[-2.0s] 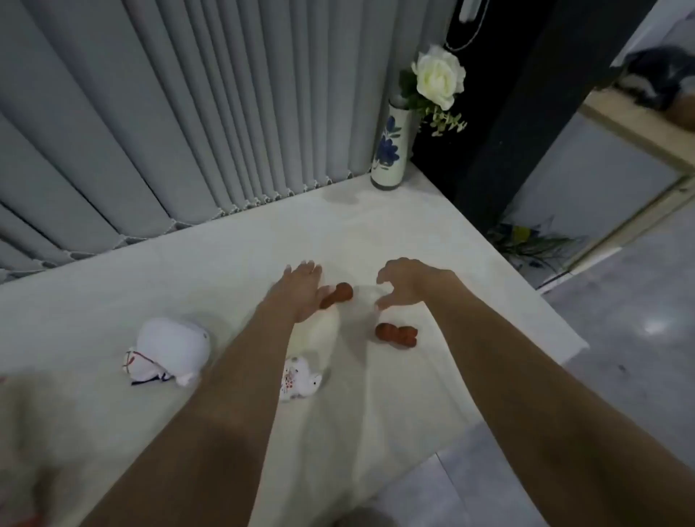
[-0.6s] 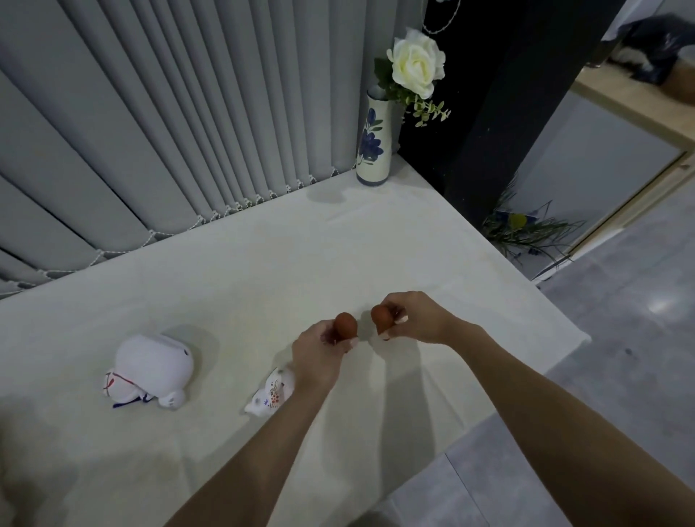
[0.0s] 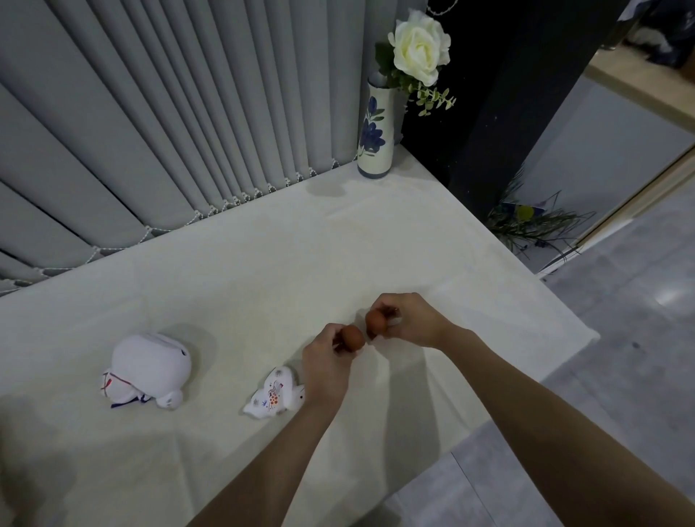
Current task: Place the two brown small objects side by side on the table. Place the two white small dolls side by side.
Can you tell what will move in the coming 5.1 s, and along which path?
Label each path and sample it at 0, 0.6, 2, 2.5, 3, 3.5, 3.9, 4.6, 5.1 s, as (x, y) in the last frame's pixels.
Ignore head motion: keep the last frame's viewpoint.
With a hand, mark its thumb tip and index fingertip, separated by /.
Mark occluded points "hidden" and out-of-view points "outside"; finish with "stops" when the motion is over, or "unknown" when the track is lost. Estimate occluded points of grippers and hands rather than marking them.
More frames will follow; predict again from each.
round white figurine with purple cord: (148, 371) (148, 371) (150, 371) (145, 375) (145, 360) (171, 328) (202, 386) (211, 422) (216, 423)
small white patterned figurine: (275, 394) (275, 394) (260, 407) (251, 414) (258, 388) (279, 367) (281, 370) (288, 387) (288, 391)
left hand: (353, 351)/(356, 342) (349, 352)/(355, 332) (138, 353)/(96, 376) (126, 340)/(139, 382) (162, 327)/(150, 374) (208, 342)/(157, 335) (206, 412)/(190, 367) (210, 443)/(212, 388) (220, 437)/(223, 389)
right hand: (387, 334)/(374, 322) (387, 335)/(373, 323) (271, 409)/(279, 368) (265, 423)/(267, 394) (275, 399)/(277, 379) (292, 375)/(304, 360) (300, 359)/(297, 354) (310, 369)/(302, 373) (312, 378)/(308, 384)

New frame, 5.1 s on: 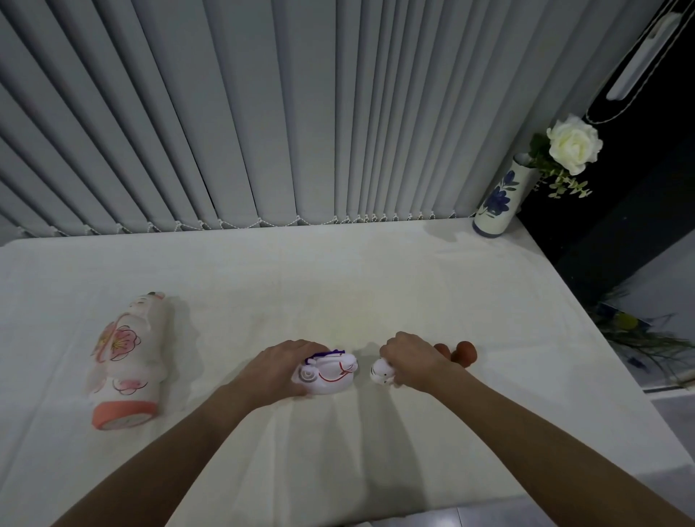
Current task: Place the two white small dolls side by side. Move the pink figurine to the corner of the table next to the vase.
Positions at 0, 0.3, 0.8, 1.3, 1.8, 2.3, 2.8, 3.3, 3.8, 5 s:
pink kimono figurine: (129, 360) (129, 360) (129, 360) (138, 358) (137, 359) (162, 320) (210, 318) (224, 349) (226, 349) (278, 277)
left hand: (316, 386)/(327, 352) (321, 387)/(331, 352) (316, 397)/(320, 324) (155, 326)/(120, 302) (111, 340)/(124, 367) (157, 323)/(146, 325) (218, 361)/(185, 323) (229, 399)/(199, 339) (222, 402)/(205, 336) (278, 325)/(271, 267)
right hand: (400, 373)/(401, 373) (400, 374)/(401, 372) (374, 375)/(365, 321) (238, 335)/(250, 308) (123, 361)/(138, 368) (158, 352)/(165, 325) (221, 368)/(226, 312) (234, 391)/(236, 333) (230, 394)/(240, 336) (280, 318)/(294, 265)

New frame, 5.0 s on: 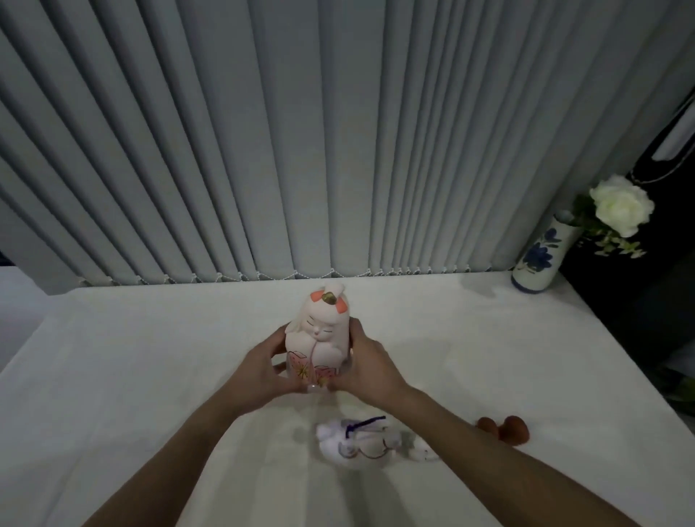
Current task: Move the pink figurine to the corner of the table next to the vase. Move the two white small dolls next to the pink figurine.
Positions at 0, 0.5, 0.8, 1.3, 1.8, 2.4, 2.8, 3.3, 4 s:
round white figurine with purple cord: (358, 442) (358, 442) (358, 442) (358, 442) (358, 442) (358, 442) (358, 442) (367, 449) (373, 439)
small white patterned figurine: (421, 447) (421, 447) (421, 447) (421, 447) (421, 447) (421, 447) (421, 447) (426, 444) (426, 425)
pink kimono figurine: (318, 340) (475, 265) (502, 256) (498, 253) stops
left hand: (317, 392)/(312, 329) (468, 302)/(468, 256) (491, 287)/(494, 248) (492, 281)/(488, 248) (495, 280)/(483, 243) (472, 298)/(443, 259) (401, 355)/(388, 315) (352, 470)/(360, 414) (350, 465)/(367, 420)
right hand: (319, 385)/(333, 326) (470, 299)/(483, 253) (496, 287)/(510, 248) (493, 281)/(504, 246) (491, 280)/(509, 246) (475, 292)/(501, 260) (416, 346)/(426, 315) (424, 466)/(412, 410) (435, 435)/(426, 417)

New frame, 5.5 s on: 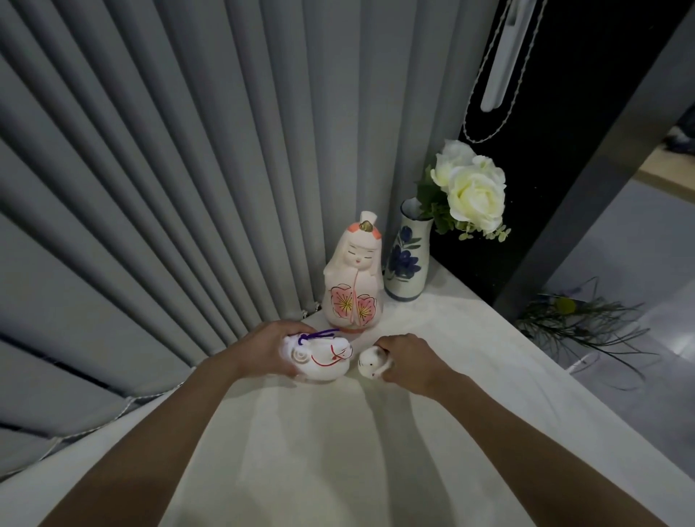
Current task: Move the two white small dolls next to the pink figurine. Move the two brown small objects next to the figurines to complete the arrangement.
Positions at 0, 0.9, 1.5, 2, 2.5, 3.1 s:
small brown clay figurine: outside outside outside outside (432, 523) (437, 312)
small brown clay figurine: outside outside outside outside (473, 500) (476, 320)
left hand: (299, 382)/(315, 340) (286, 422)/(278, 336) outside outside outside/(438, 515) (433, 326)/(441, 321)
right hand: (380, 371)/(379, 353) (405, 405)/(393, 342) outside/(464, 499) outside (474, 512)/(457, 484) (474, 334)/(472, 334)

